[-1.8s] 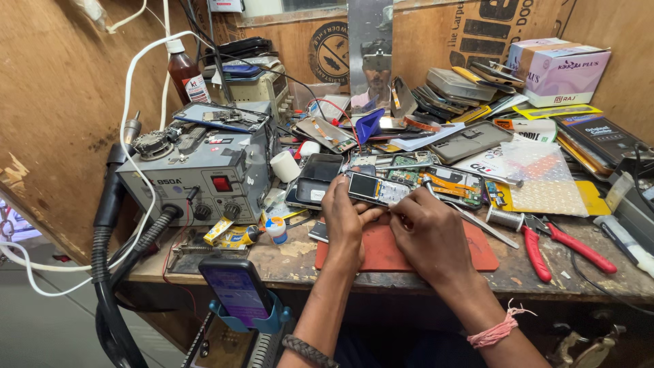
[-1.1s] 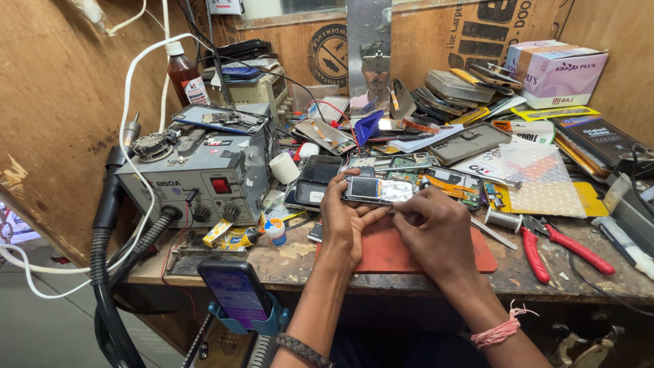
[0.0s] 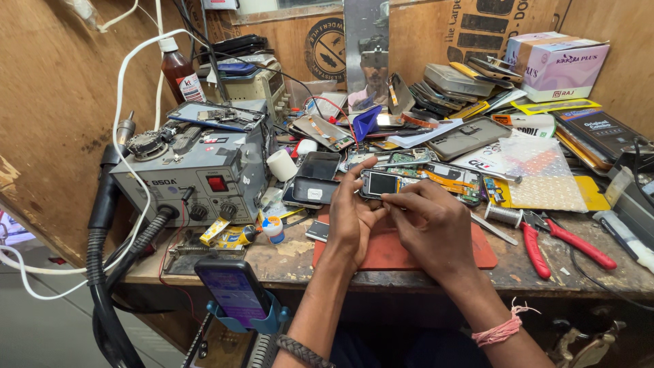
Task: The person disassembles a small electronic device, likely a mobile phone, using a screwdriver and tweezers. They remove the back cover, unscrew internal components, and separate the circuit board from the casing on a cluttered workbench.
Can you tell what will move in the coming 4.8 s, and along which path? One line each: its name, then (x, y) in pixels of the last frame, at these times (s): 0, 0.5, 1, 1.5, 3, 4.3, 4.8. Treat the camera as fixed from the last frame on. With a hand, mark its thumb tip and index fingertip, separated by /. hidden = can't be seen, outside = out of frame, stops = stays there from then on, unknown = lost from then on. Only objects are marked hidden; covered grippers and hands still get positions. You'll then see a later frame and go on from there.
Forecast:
opened black feature phone with small screen: (391, 186) (393, 186) (395, 191) (402, 185) (412, 178) (379, 168) (391, 178)
left hand: (358, 179)/(374, 158) (360, 175)/(378, 158) (364, 175)/(384, 172) (376, 188)/(384, 163) (401, 193)/(389, 161) (353, 179)/(344, 153) (372, 191)/(353, 155)
right hand: (391, 207)/(388, 193) (392, 209)/(389, 196) (388, 214)/(388, 206) (398, 206)/(401, 198) (409, 198)/(410, 189) (424, 195)/(421, 174) (433, 179)/(422, 179)

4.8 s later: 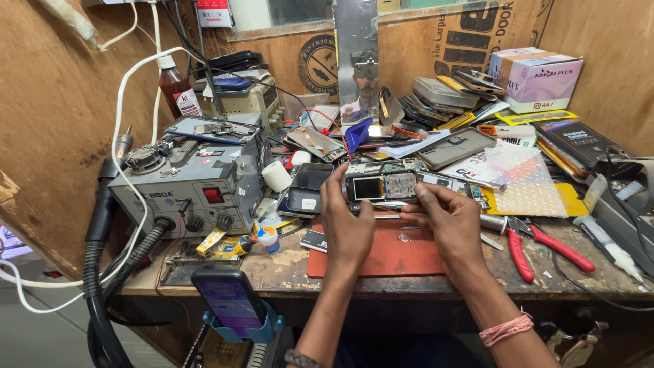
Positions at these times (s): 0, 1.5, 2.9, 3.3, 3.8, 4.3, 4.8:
opened black feature phone with small screen: (381, 187) (394, 207) (397, 205) (395, 204) (400, 203) (401, 195) (395, 199)
left hand: (363, 200)/(344, 166) (394, 222)/(394, 191) (396, 214)/(393, 197) (397, 215)/(399, 200) (396, 215)/(387, 191) (384, 207)/(365, 190) (384, 192)/(374, 202)
right hand: (421, 188)/(410, 188) (416, 190)/(408, 201) (418, 190)/(408, 200) (417, 189)/(406, 199) (425, 184)/(415, 193) (431, 180)/(420, 191) (415, 192)/(402, 198)

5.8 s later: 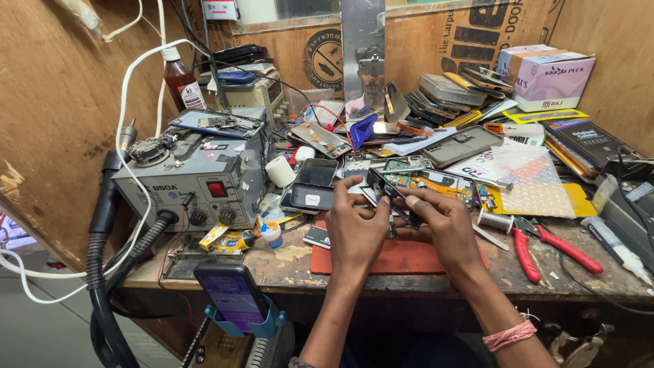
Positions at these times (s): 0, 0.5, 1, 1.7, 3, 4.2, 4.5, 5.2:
opened black feature phone with small screen: (391, 196) (401, 198) (402, 202) (361, 193) (373, 203) (383, 197) stops
left hand: (385, 199)/(361, 179) (406, 196)/(381, 185) (401, 198)/(375, 176) (344, 181)/(345, 176) (366, 189)/(363, 179) (399, 211)/(376, 171) (398, 211)/(379, 164) (397, 211)/(378, 162)
right hand: (413, 199)/(398, 191) (429, 195)/(406, 193) (417, 199)/(398, 190) (429, 191)/(420, 181) (412, 224)/(423, 218) (426, 180)/(426, 173) (424, 181)/(426, 176) (422, 183)/(423, 178)

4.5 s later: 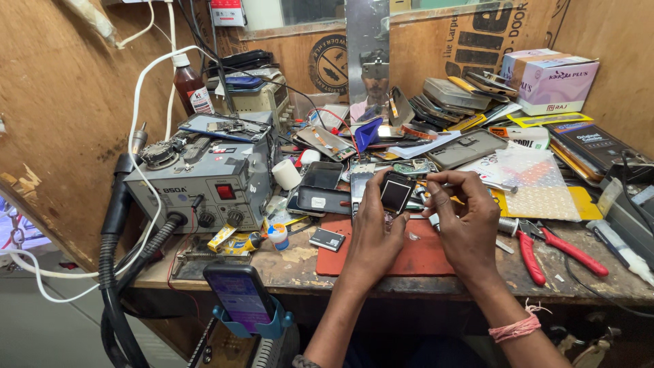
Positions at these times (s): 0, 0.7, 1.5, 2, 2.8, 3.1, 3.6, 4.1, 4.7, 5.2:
left hand: (404, 214)/(385, 167) (403, 214)/(384, 166) (404, 213)/(384, 167) (404, 214)/(385, 169) (401, 214)/(385, 171) (402, 211)/(382, 169) (400, 213)/(390, 157) (402, 212)/(398, 156) (402, 216)/(407, 159) (400, 219)/(408, 161)
right hand: (430, 184)/(431, 179) (428, 186)/(428, 181) (427, 189)/(431, 185) (425, 186)/(421, 181) (430, 185)/(419, 181) (430, 183)/(425, 178) (437, 179)/(432, 172) (417, 188)/(416, 177) (425, 190)/(431, 184) (426, 189)/(427, 184)

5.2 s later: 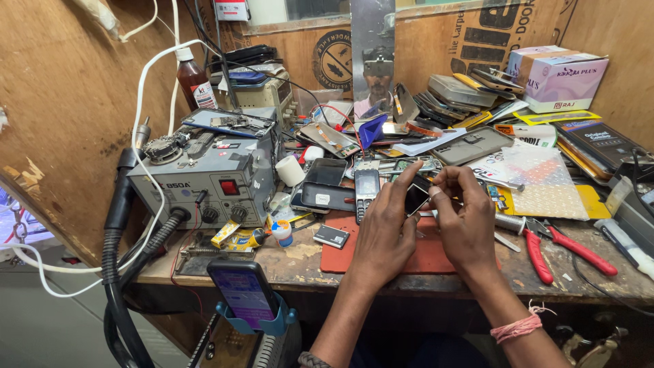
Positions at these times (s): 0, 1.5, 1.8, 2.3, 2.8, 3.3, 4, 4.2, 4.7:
opened black feature phone with small screen: (414, 199) (387, 194) (388, 193) (395, 194) (401, 197) stops
left hand: (408, 217)/(416, 159) (402, 205)/(376, 152) (401, 205)/(377, 151) (403, 208)/(388, 152) (407, 212)/(403, 158) (407, 214)/(398, 183) (429, 206)/(400, 187) stops
right hand: (434, 187)/(436, 183) (454, 184)/(446, 178) (452, 221)/(455, 215) (446, 199)/(450, 191) (441, 183)/(436, 174) (441, 182)/(437, 172) (440, 185)/(431, 177) (439, 186)/(430, 178) (435, 188)/(429, 178)

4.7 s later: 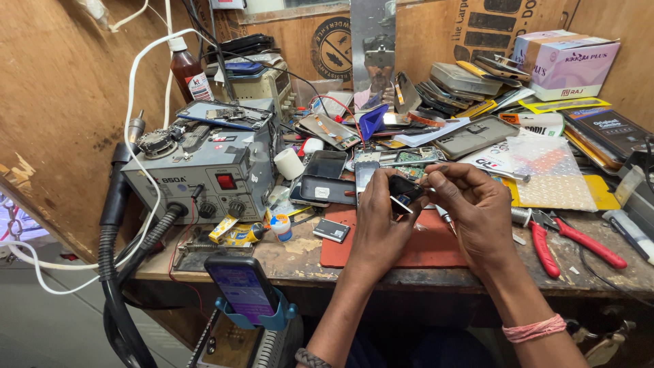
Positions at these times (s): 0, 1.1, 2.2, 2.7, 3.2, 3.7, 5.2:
opened black feature phone with small screen: (405, 193) (408, 193) (404, 191) (393, 185) stops
left hand: (428, 200)/(399, 177) (427, 201)/(402, 176) (422, 197)/(399, 177) (415, 185)/(389, 169) (415, 187)/(389, 168) (415, 188)/(388, 166) (415, 189)/(387, 175)
right hand: (437, 180)/(431, 169) (435, 189)/(434, 177) (435, 177)/(433, 167) (423, 184)/(426, 172) (419, 180)/(423, 172) (424, 181)/(427, 169) (426, 179)/(422, 168)

